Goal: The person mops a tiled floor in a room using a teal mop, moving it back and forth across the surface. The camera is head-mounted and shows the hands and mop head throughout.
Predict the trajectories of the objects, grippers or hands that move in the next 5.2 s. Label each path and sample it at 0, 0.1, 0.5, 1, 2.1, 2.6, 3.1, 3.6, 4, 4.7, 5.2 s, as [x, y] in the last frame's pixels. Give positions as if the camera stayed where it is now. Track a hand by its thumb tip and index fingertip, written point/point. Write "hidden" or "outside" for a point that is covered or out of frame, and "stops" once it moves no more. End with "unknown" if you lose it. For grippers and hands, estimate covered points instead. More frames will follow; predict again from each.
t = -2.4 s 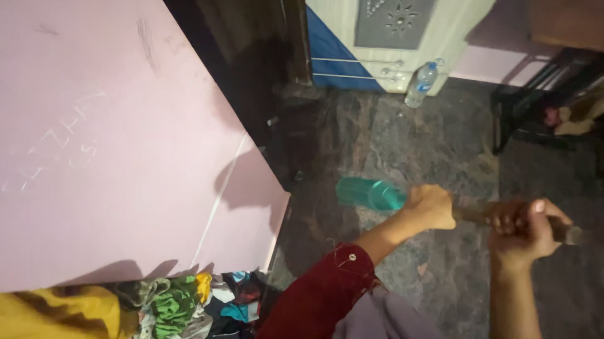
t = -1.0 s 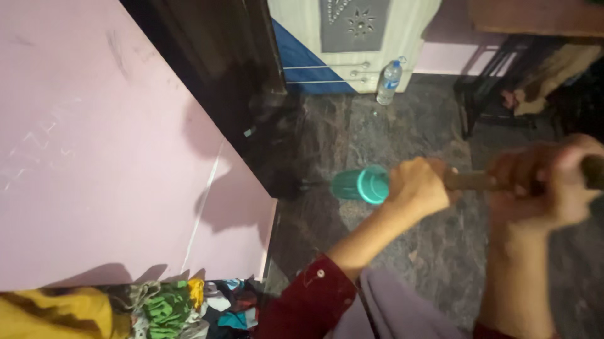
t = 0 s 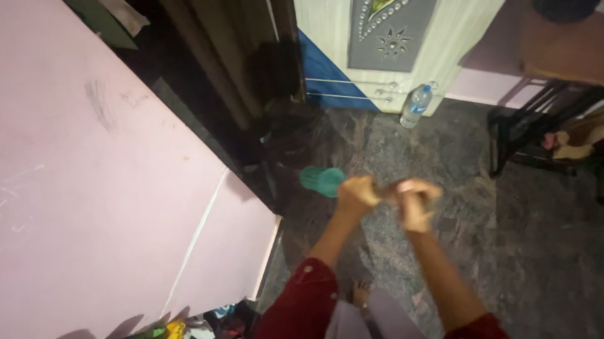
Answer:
teal mop with long handle: [328, 182] [311, 183] [333, 230] [346, 316] [337, 194] [340, 320] [370, 249] [384, 148] [386, 168] [416, 284] [452, 212]
left hand: [383, 191]/[375, 186] [355, 199]/[348, 195] [420, 238]/[418, 226] [433, 325]/[412, 326] [369, 217]/[365, 219] [388, 338]/[375, 336] [406, 265]/[393, 270] [401, 181]/[396, 177] [401, 208]/[398, 199] [438, 309]/[446, 301] [456, 239]/[458, 236]
right hand: [405, 189]/[405, 186] [369, 204]/[368, 199] [508, 247]/[495, 239] outside [358, 250]/[376, 262] outside [372, 328]/outside [384, 195]/[398, 204] [384, 220]/[392, 226] outside [425, 277]/[443, 287]

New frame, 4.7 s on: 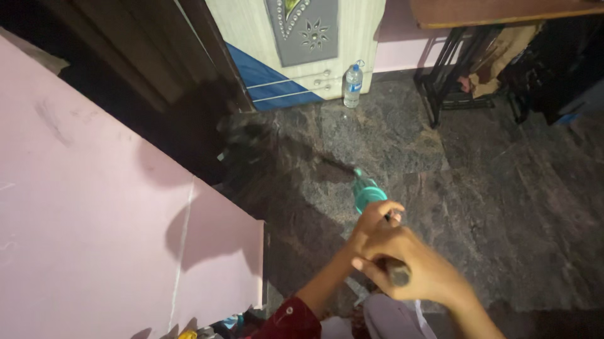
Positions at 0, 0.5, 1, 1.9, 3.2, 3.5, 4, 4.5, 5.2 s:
teal mop with long handle: [370, 196] [384, 137] [400, 129] [416, 171] [461, 86] [453, 140] [478, 197] [524, 141] [541, 177]
left hand: [398, 217]/[401, 208] [398, 162]/[399, 160] [414, 158]/[413, 156] [422, 194]/[427, 188] [466, 126]/[458, 126] [462, 179]/[462, 172] [474, 242]/[487, 232] [520, 171]/[523, 167] [542, 207]/[543, 203]
right hand: [359, 269]/[375, 274] [375, 188]/[390, 191] [395, 176]/[405, 182] [385, 224]/[400, 230] [449, 115]/[459, 120] [439, 178]/[452, 187] [437, 235]/[445, 241] [499, 178]/[512, 183] [517, 222]/[532, 228]

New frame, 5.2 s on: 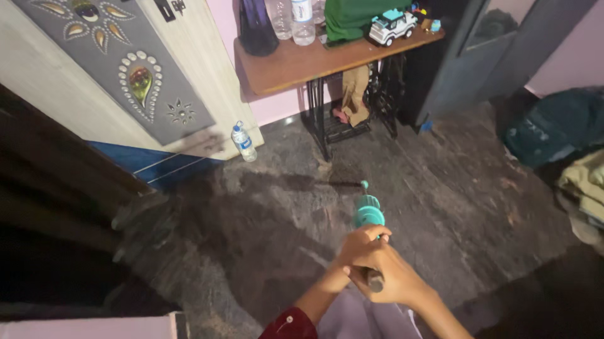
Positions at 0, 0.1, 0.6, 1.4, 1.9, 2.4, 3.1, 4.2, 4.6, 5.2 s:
teal mop with long handle: [369, 217] [371, 229] [374, 243] [399, 143] [409, 193] [401, 223] [451, 139] [465, 204] [491, 151] [522, 113]
left hand: [387, 238]/[389, 233] [391, 252]/[391, 249] [400, 261]/[399, 257] [417, 174]/[414, 173] [440, 219]/[423, 223] [425, 244]/[406, 247] [468, 171]/[456, 172] [485, 228]/[467, 233] [507, 176]/[493, 180] [537, 142]/[521, 143]
right hand: [348, 273]/[362, 275] [355, 297]/[370, 297] [362, 302]/[384, 307] [407, 179]/[413, 182] [411, 237]/[434, 247] [380, 273]/[398, 281] [445, 180]/[457, 185] [448, 238]/[465, 247] [471, 192]/[483, 198] [513, 143]/[521, 151]

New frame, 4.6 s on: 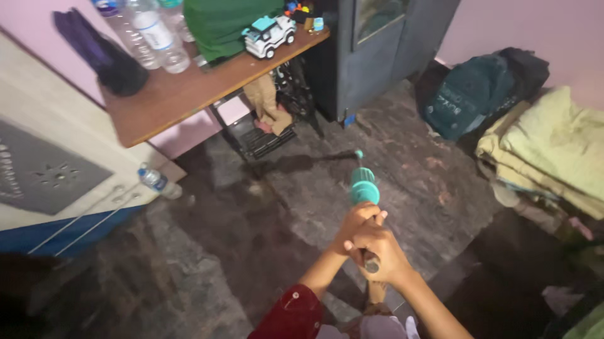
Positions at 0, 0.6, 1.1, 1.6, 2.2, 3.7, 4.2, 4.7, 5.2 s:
teal mop with long handle: [364, 192] [391, 139] [398, 219] [391, 212] [451, 75] [443, 308] [503, 240] [498, 243] outside
left hand: [386, 214]/[377, 218] [413, 164]/[402, 165] [407, 233]/[397, 235] [393, 228]/[387, 228] [457, 105]/[453, 100] [442, 321]/[435, 315] [513, 280]/[504, 267] [499, 283]/[497, 266] outside
right hand: [349, 248]/[360, 253] [382, 181]/[392, 188] [355, 274]/[359, 275] [344, 269]/[350, 273] [431, 107]/[440, 114] outside [461, 288]/[480, 310] [450, 291]/[469, 306] outside

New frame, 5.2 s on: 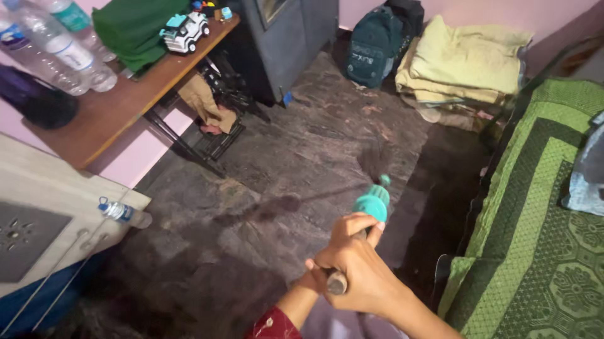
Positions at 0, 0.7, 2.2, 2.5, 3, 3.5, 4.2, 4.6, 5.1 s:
teal mop with long handle: [371, 206] [413, 157] [345, 266] [353, 238] [444, 181] [446, 190] [294, 275] [362, 254] [410, 224]
left hand: [382, 224]/[374, 222] [418, 187]/[415, 177] [333, 265]/[327, 266] [338, 239]/[336, 246] [431, 199]/[423, 189] [431, 213]/[422, 201] [277, 270]/[275, 272] [326, 260]/[343, 252] [338, 231]/[376, 226]
right hand: [317, 272]/[334, 281] [363, 208]/[372, 210] [238, 306]/[255, 307] [263, 278]/[255, 266] [374, 220]/[373, 215] [368, 230]/[365, 227] [162, 292]/[180, 285] [265, 275]/[275, 269] [325, 242]/[333, 241]

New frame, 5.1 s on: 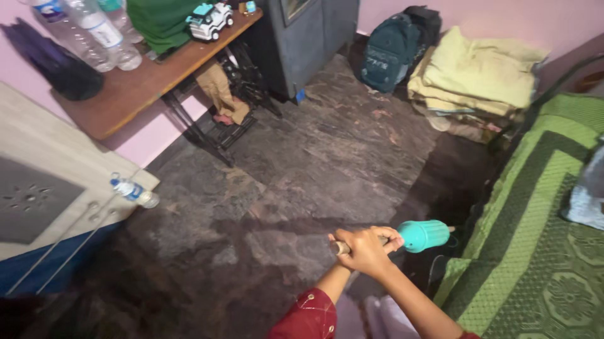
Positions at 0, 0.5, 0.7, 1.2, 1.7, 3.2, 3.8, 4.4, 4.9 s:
teal mop with long handle: [417, 235] [364, 255] [310, 268] [176, 321] [193, 298] [209, 207] [188, 229] [218, 264] [229, 178]
left hand: [346, 235]/[383, 234] [275, 245]/[314, 241] [245, 269]/[280, 258] outside/[224, 327] [260, 293]/[254, 289] [267, 207]/[264, 209] [251, 217]/[249, 237] [271, 259]/[268, 273] [272, 182]/[269, 194]
right hand: [333, 245]/[341, 244] [263, 267]/[281, 265] [196, 302]/[224, 296] outside outside [254, 202]/[260, 213] [198, 285]/[228, 278] [226, 335]/[248, 333] [247, 218]/[263, 220]

